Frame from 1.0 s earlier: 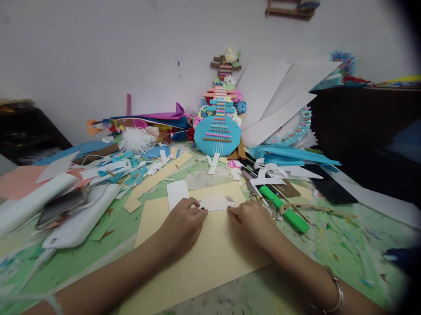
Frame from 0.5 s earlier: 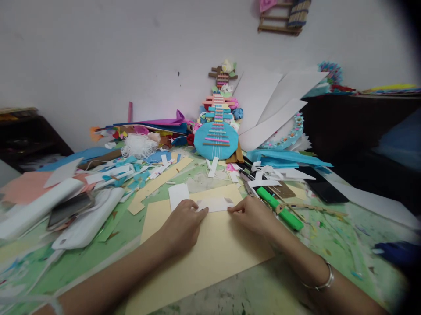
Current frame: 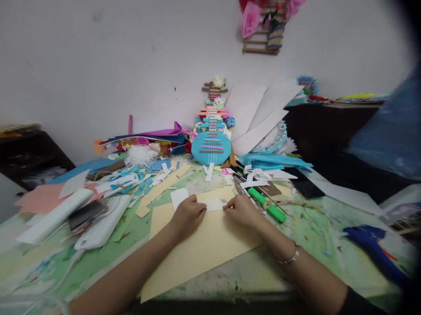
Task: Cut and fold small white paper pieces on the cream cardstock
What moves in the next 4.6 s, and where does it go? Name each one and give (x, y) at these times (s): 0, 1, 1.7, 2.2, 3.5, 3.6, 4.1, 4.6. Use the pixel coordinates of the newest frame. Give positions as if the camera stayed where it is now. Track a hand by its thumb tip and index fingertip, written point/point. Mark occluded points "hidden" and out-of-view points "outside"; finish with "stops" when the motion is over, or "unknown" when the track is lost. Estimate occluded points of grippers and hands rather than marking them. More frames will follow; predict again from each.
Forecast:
white paper strip: (213, 204) (212, 205) (213, 205) (213, 204) (212, 209) (210, 209) (210, 208) (211, 213)
left hand: (203, 208)/(206, 212) (197, 208)/(207, 196) (197, 208)/(211, 203) (203, 212)/(212, 213) (197, 216)/(203, 218) (196, 214)/(203, 217) (195, 214)/(202, 218) (194, 212)/(199, 216)
right hand: (228, 209)/(224, 210) (230, 210)/(223, 208) (232, 211)/(227, 212) (232, 212)/(228, 212) (231, 199)/(225, 197) (224, 190)/(218, 188) (204, 206)/(200, 204) (203, 210)/(198, 208)

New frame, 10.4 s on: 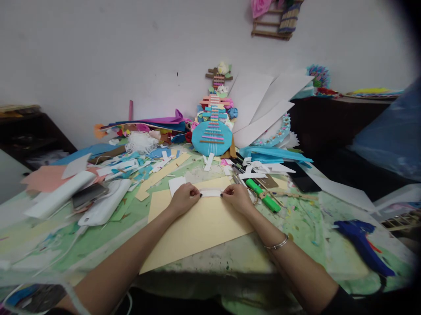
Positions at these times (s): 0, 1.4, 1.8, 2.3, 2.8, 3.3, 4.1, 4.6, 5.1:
left hand: (197, 195)/(197, 197) (205, 202)/(205, 203) (206, 204)/(210, 198) (201, 203)/(205, 202) (200, 200)/(206, 199) (202, 198)/(205, 200) (204, 195)/(203, 199) (201, 193)/(204, 194) (200, 192)/(200, 192)
right hand: (225, 195)/(223, 196) (223, 201)/(220, 203) (223, 203)/(219, 198) (224, 203)/(221, 200) (225, 199)/(219, 198) (226, 197)/(222, 200) (227, 193)/(222, 193) (224, 193)/(221, 194) (226, 189)/(225, 190)

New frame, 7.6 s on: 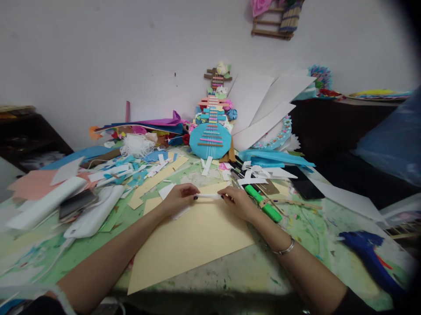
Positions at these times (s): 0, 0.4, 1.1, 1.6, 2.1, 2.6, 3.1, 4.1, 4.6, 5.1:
white paper strip: (209, 196) (207, 198) (203, 200) (201, 202) (204, 205) stops
left hand: (199, 198)/(199, 196) (194, 199)/(196, 195) (192, 190)/(191, 182) (193, 193)/(193, 189) (193, 195)/(199, 197) (198, 196)/(202, 200) (199, 200)/(205, 199) (199, 229)/(204, 202) (199, 224)/(199, 198) (197, 224)/(202, 198)
right hand: (226, 197)/(218, 195) (226, 198)/(218, 197) (216, 212)/(210, 213) (218, 213)/(208, 213) (215, 215)/(209, 215) (217, 215)/(208, 214) (218, 215)/(209, 219) (219, 219)/(217, 225) stops

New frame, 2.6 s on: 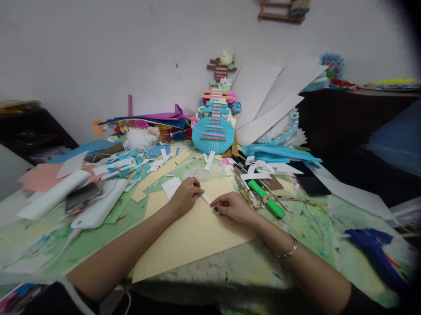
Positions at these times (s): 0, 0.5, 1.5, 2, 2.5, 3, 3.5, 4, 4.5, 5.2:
white paper strip: (207, 199) (207, 199) (207, 199) (207, 199) (208, 200) (210, 201) (209, 200) (212, 204) (215, 207) (210, 209)
left hand: (200, 190)/(204, 194) (201, 194)/(207, 193) (201, 222)/(207, 196) (201, 218)/(202, 192) (200, 218)/(204, 192) (202, 228)/(212, 198) (203, 233)/(214, 202) unknown
right hand: (220, 210)/(210, 208) (220, 209)/(211, 213) (221, 214)/(220, 219) (221, 214)/(221, 219) (222, 213)/(221, 218) (221, 214)/(221, 218) (222, 215)/(223, 218) (226, 219)/(226, 220) (229, 217)/(229, 220) (229, 203)/(228, 208)

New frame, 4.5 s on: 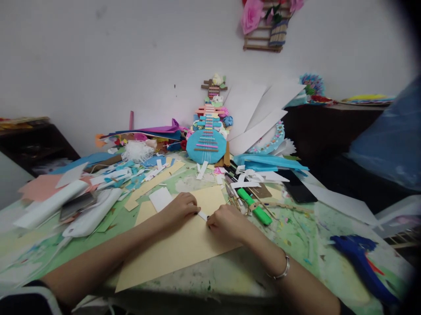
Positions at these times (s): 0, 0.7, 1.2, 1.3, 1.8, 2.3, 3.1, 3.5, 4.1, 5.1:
white paper strip: (203, 215) (198, 217) (204, 207) (205, 207) (201, 205) (204, 205) (206, 201) stops
left hand: (197, 211)/(200, 214) (191, 215)/(193, 215) (196, 208)/(198, 209) (198, 208)/(199, 209) (204, 208)/(200, 203) (205, 206)/(201, 203) (198, 208)/(198, 210) (193, 205)/(194, 205) (189, 201)/(193, 200) (193, 203)/(192, 199)
right hand: (216, 225)/(216, 228) (216, 210)/(215, 216) (210, 211)/(209, 199) (210, 210)/(208, 202) (211, 205)/(208, 205) (209, 206)/(210, 204) (215, 198)/(214, 196) (217, 198)/(216, 193) (217, 199)/(214, 195) (216, 195)/(217, 190)

